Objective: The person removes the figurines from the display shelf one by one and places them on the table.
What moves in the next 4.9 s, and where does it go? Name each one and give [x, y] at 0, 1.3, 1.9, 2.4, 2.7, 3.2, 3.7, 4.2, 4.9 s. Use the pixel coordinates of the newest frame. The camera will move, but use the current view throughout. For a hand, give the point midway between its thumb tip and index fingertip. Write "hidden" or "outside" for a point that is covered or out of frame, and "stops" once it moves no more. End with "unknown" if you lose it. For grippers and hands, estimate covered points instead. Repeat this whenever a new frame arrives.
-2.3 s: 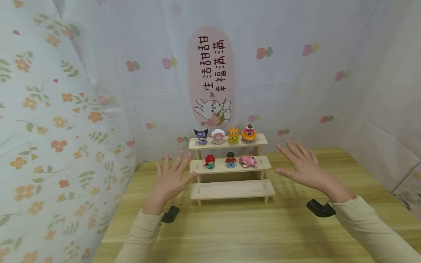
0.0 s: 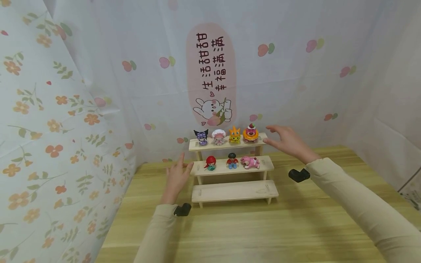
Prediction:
pink bear figurine in orange cake costume: [251, 134] [251, 134] [251, 135] [259, 138] [267, 142] [282, 154] [285, 175] [284, 191] [282, 195]
right hand: [267, 133] [252, 127] [254, 128] [261, 131] [270, 135] [285, 147] [288, 169] [286, 185] [283, 186]

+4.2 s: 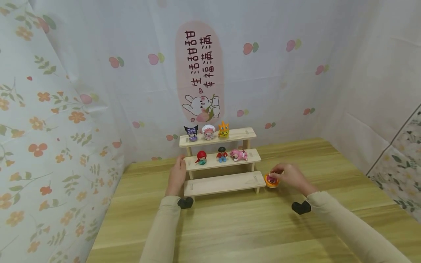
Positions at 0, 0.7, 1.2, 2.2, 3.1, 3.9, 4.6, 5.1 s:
yellow figurine with orange spiky hat: [224, 131] [224, 131] [224, 131] [224, 131] [223, 131] [230, 129] [257, 132] [272, 142]
right hand: [273, 175] [270, 177] [268, 166] [238, 133] [223, 125] [231, 124] [258, 128] [273, 139]

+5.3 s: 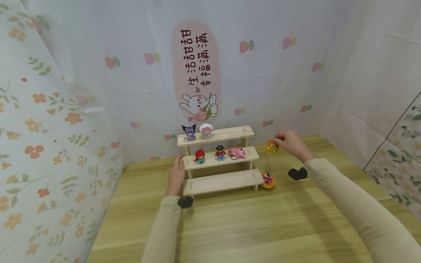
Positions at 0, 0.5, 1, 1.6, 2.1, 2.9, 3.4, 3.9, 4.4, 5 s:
yellow figurine with orange spiky hat: [272, 146] [279, 165] [280, 175] stops
right hand: [274, 142] [281, 160] [282, 171] [281, 173] [280, 168] [258, 145] [239, 137] [225, 128] [215, 125] [206, 124]

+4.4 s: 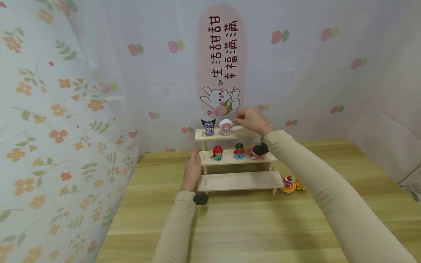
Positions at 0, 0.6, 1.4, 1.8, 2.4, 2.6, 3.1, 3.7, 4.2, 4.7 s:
pink figurine with white bonnet: [226, 126] [225, 127] [226, 127] [226, 127] [237, 125] [243, 124] [264, 126] [289, 131] [312, 145] [326, 158]
right hand: [236, 122] [226, 120] [227, 120] [228, 118] [240, 116] [247, 116] [268, 118] [292, 123] [315, 138] [329, 152]

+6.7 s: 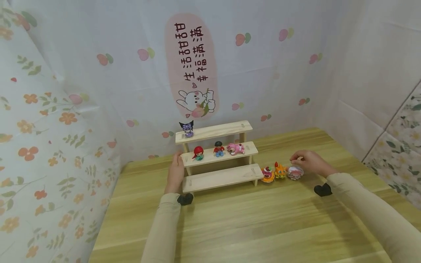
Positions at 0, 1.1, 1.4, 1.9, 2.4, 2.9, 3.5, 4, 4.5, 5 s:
purple and black Kuromi figurine: [187, 129] [187, 129] [187, 129] [187, 129] [187, 129] [187, 129] [190, 128] [209, 124] [229, 120] [249, 119]
right hand: [294, 162] [255, 135] [243, 129] [219, 120] [203, 118] [192, 121] [194, 120] [215, 116] [236, 112] [257, 112]

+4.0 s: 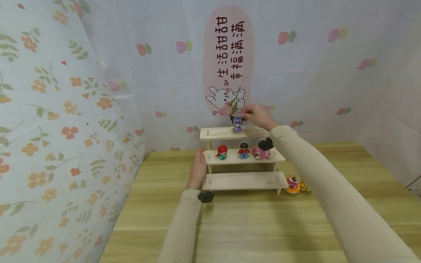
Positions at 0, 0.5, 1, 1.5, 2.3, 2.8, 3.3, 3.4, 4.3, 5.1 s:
purple and black Kuromi figurine: [237, 123] [259, 122] [280, 123] [299, 132] [320, 155] [332, 168] [339, 180] [340, 181] [340, 181] hidden
right hand: [244, 116] [267, 114] [290, 116] [310, 127] [332, 150] [343, 163] [351, 176] [351, 177] [340, 165] [299, 148]

